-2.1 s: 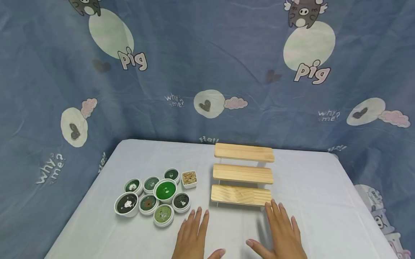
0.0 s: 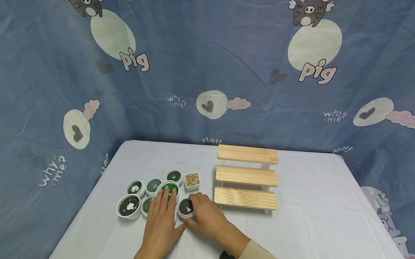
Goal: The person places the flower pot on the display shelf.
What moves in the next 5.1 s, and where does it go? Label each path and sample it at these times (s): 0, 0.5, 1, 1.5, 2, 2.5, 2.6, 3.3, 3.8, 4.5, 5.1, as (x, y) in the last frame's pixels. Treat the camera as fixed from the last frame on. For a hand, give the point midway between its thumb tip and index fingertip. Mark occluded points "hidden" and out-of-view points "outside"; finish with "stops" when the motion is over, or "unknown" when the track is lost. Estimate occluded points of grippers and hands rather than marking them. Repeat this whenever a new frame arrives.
small round white pot with black filling: (186, 208) (209, 197) (245, 163) (272, 150) stops
square white pot with pebbles: (192, 181) (192, 181) (192, 181) (192, 181) (192, 181) (192, 181) (192, 181) (189, 182) (192, 180) (244, 137) (250, 143)
left hand: (174, 205) (194, 204) (211, 202) (214, 204) (215, 200) (214, 194) (214, 194) (213, 194) (214, 190) stops
right hand: (182, 208) (203, 197) (238, 165) (264, 149) (264, 148) (265, 145) (265, 144) (180, 180) (186, 180) (234, 137) (242, 142)

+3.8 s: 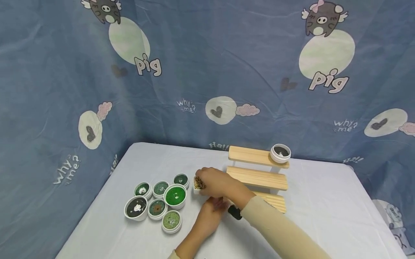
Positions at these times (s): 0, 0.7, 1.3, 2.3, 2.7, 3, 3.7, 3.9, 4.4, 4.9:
square white pot with pebbles: (200, 184) (254, 142) (260, 149) stops
small round white pot with dark green filling: (181, 181) (181, 181) (181, 181) (181, 181) (178, 180) (178, 181) (183, 182) (192, 174) (225, 140) (236, 143)
right hand: (193, 184) (243, 142) (251, 148) (180, 171) (170, 180) (172, 180) (179, 182) (186, 175) (217, 144) (229, 144)

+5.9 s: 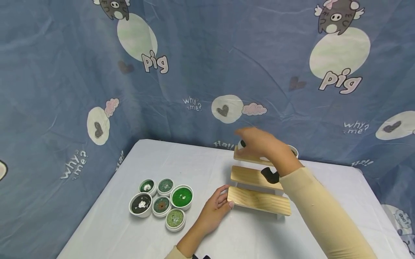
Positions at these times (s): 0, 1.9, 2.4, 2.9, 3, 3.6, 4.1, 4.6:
large white pot with bright green filling: (182, 197) (180, 198) (180, 198) (184, 190) (186, 188) (202, 176) (225, 172) (248, 176)
right hand: (229, 143) (175, 197) (176, 197) (178, 189) (179, 186) (194, 175) (219, 169) (241, 175)

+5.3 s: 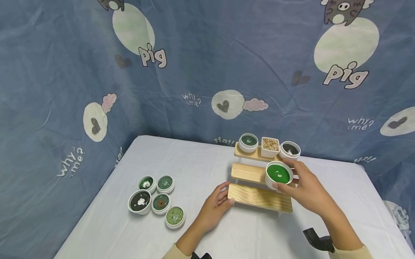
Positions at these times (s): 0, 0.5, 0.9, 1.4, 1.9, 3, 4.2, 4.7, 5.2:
large white pot with bright green filling: (279, 175) (289, 174) (291, 175) stops
small round white pot with light green filling: (174, 217) (174, 217) (174, 217) (174, 217) (174, 217) (174, 217) (173, 217) (180, 204) (207, 186)
right hand: (271, 171) (281, 171) (284, 171) (285, 172) (283, 168) (171, 205) (170, 219) (174, 203) (199, 185)

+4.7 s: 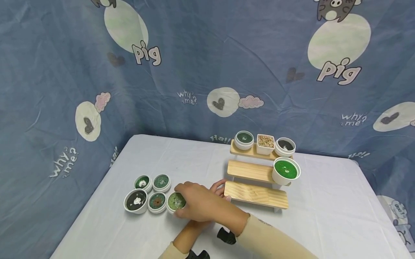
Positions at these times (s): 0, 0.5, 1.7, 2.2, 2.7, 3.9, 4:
small round white pot with light green filling: (176, 203) (203, 184) (253, 168) (255, 168) stops
right hand: (170, 202) (195, 183) (247, 167) (249, 167) (246, 163) (162, 181) (157, 182)

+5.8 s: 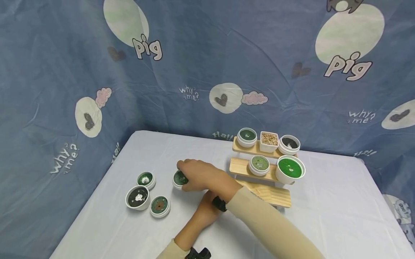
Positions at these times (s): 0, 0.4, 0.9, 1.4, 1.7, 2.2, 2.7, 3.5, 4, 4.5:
small round white pot with gray-green filling: (181, 179) (210, 164) (232, 162) (236, 162) (237, 162) (236, 162) (239, 162) stops
small round white pot with green filling and brown center: (160, 206) (160, 206) (160, 206) (160, 206) (160, 206) (160, 206) (160, 206) (156, 211) (164, 202) (215, 198)
left hand: (220, 193) (223, 185) (224, 185) (224, 185) (224, 184) (224, 185) (223, 188) (223, 185) unknown
right hand: (176, 178) (202, 165) (225, 162) (227, 162) (228, 162) (228, 162) (171, 193) (157, 209) (165, 201) (213, 197)

